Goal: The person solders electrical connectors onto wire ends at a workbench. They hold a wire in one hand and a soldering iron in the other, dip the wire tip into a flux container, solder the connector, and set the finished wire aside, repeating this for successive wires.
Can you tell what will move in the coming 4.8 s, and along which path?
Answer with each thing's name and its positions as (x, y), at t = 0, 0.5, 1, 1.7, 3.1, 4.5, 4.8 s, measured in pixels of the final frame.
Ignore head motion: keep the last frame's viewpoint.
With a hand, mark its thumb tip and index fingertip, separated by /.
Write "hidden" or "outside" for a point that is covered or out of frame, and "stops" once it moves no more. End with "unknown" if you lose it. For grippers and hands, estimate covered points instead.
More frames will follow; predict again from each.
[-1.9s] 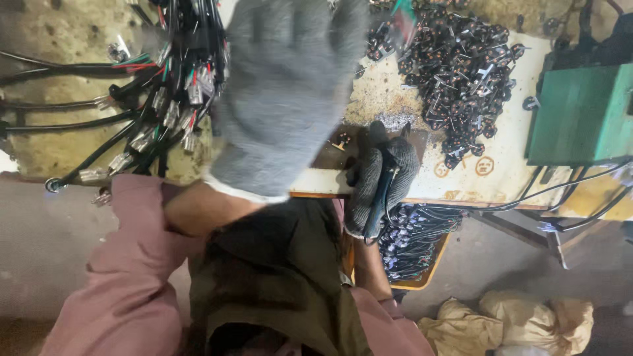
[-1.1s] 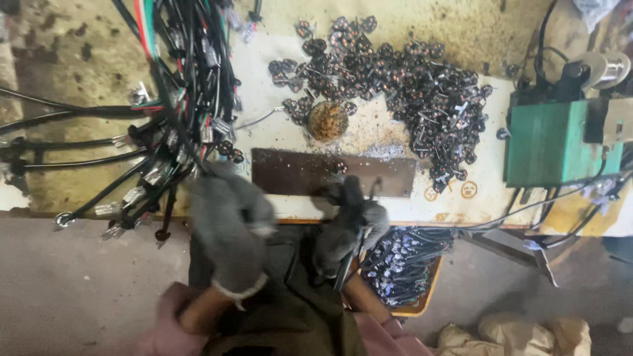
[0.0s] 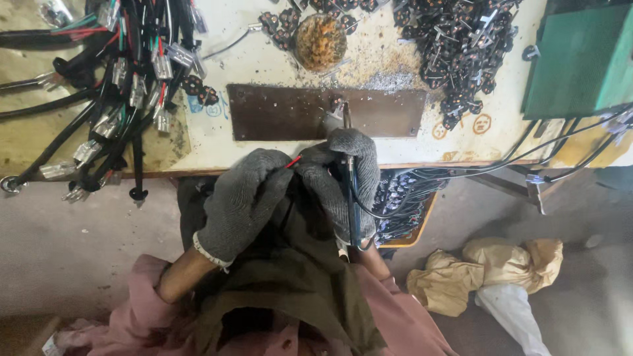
soldering iron: (351, 178) (342, 192) (336, 197) (344, 184) (347, 161) (340, 183) (341, 180)
black cable with colored wire ends: (291, 188) (283, 184) (277, 182) (290, 198) (270, 134) (289, 141) (288, 143)
left hand: (284, 173)/(282, 164) (277, 179)/(276, 173) (272, 173)/(275, 168) (280, 186)/(279, 177) (282, 134)/(278, 126) (300, 130)/(293, 128) (299, 137)/(298, 124)
right hand: (308, 170)/(329, 149) (292, 178)/(301, 162) (298, 189)/(316, 162) (299, 184)/(328, 148) (313, 157)/(335, 128) (327, 174)/(330, 155) (325, 169)/(327, 154)

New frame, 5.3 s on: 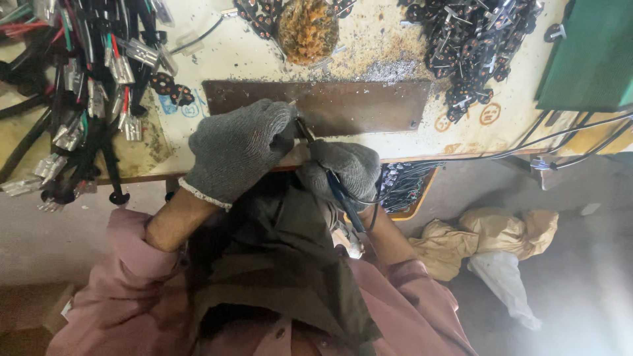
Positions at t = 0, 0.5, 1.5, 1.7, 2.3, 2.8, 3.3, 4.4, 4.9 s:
soldering iron: (329, 176) (384, 165) (316, 182) (351, 167) (354, 159) (369, 154) (331, 159) (335, 153) (329, 181)
black cable with colored wire ends: (279, 140) (274, 132) (269, 134) (269, 141) (293, 142) (279, 35) (286, 150) (276, 127) (278, 137)
small round black connector: hidden hidden (290, 109) (291, 99) (289, 117) (290, 121) (291, 126) hidden hidden
left hand: (287, 136)/(286, 115) (283, 129)/(276, 124) (286, 121)/(275, 118) (289, 141)/(275, 123) (289, 147)/(288, 142) (279, 38)/(267, 36) (278, 153)/(277, 142) (282, 126)/(277, 120) (283, 128)/(278, 125)
right hand: (311, 167)/(317, 153) (362, 170)/(354, 149) (292, 162)/(298, 147) (302, 149)/(311, 137) (308, 148)/(317, 137) (339, 120)/(369, 110) (298, 139)/(308, 119) (297, 143)/(314, 120) (313, 165)/(313, 154)

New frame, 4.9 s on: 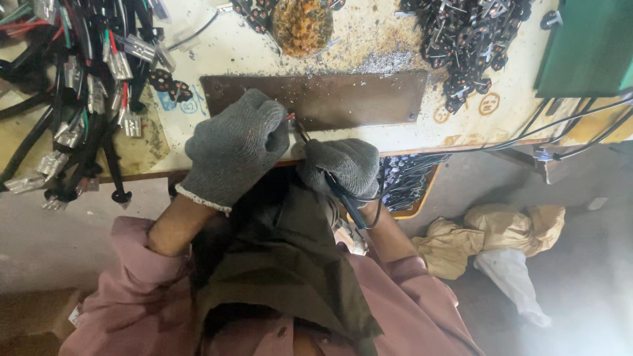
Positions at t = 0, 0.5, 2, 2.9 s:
soldering iron: (329, 176) (334, 172) (334, 168) (393, 150)
right hand: (313, 161)/(313, 150) (314, 164)/(316, 147) (311, 158)/(314, 138) (373, 138)/(367, 121)

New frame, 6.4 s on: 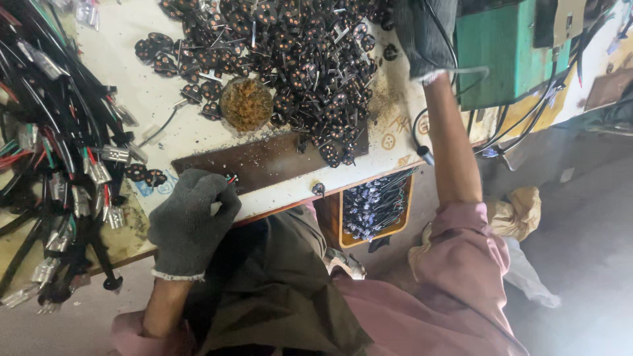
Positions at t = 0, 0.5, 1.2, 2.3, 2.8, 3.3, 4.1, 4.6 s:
soldering iron: hidden hidden (386, 195) (276, 220) (316, 200) (326, 192) (320, 192) (363, 204)
black cable with colored wire ends: (222, 193) (220, 192) (220, 188) (223, 189) (235, 186) (257, 159) hidden hidden
black cable with colored wire ends: hidden hidden hidden hidden hidden hidden (206, 194) (277, 244)
small round black connector: (318, 188) (318, 188) (318, 188) (278, 162) (274, 167) stops
left hand: (227, 191)/(225, 190) (227, 188)/(223, 185) (229, 186)/(223, 180) (229, 185)/(227, 184) (238, 186)/(237, 181) (230, 192)/(226, 176) (178, 257)/(160, 221) (240, 286)/(244, 252)

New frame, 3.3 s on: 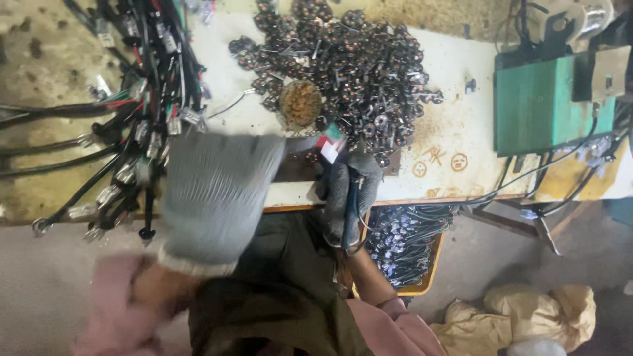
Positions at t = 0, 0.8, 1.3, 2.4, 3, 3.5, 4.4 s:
soldering iron: (351, 203) (346, 200) (385, 217) (337, 215) (341, 217) (347, 220) (347, 222)
black cable with colored wire ends: hidden (247, 173) (295, 241) (281, 228) (281, 230) stops
left hand: (269, 167)/(270, 152) (207, 223)/(205, 183) (250, 278)/(262, 245) (272, 212)/(271, 207) (271, 212)/(270, 207) (275, 215)/(273, 200) (275, 224)/(270, 206)
right hand: (336, 166)/(330, 170) (331, 171)/(329, 166) (357, 190)/(358, 184) (291, 208)/(312, 183) (295, 211)/(325, 180) (302, 216)/(310, 199) (299, 216)/(315, 196)

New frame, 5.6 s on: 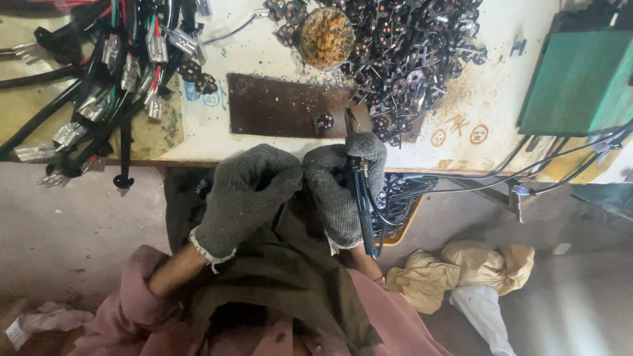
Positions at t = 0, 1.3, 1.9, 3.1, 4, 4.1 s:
soldering iron: (360, 186) (342, 187) stops
black cable with colored wire ends: (287, 203) (287, 131) (282, 136) (284, 194) (282, 197) (283, 200)
small round black connector: (323, 122) (299, 120) (297, 122) hidden hidden hidden
left hand: (295, 177)/(293, 169) (288, 133)/(286, 121) (288, 139)/(286, 123) (298, 138)/(290, 130) (298, 142)/(290, 133) (297, 145)/(289, 134)
right hand: (312, 164)/(331, 155) (322, 171)/(328, 155) (319, 175)/(322, 163) (322, 170)/(331, 154) (326, 174)/(329, 159) (325, 176)/(328, 161)

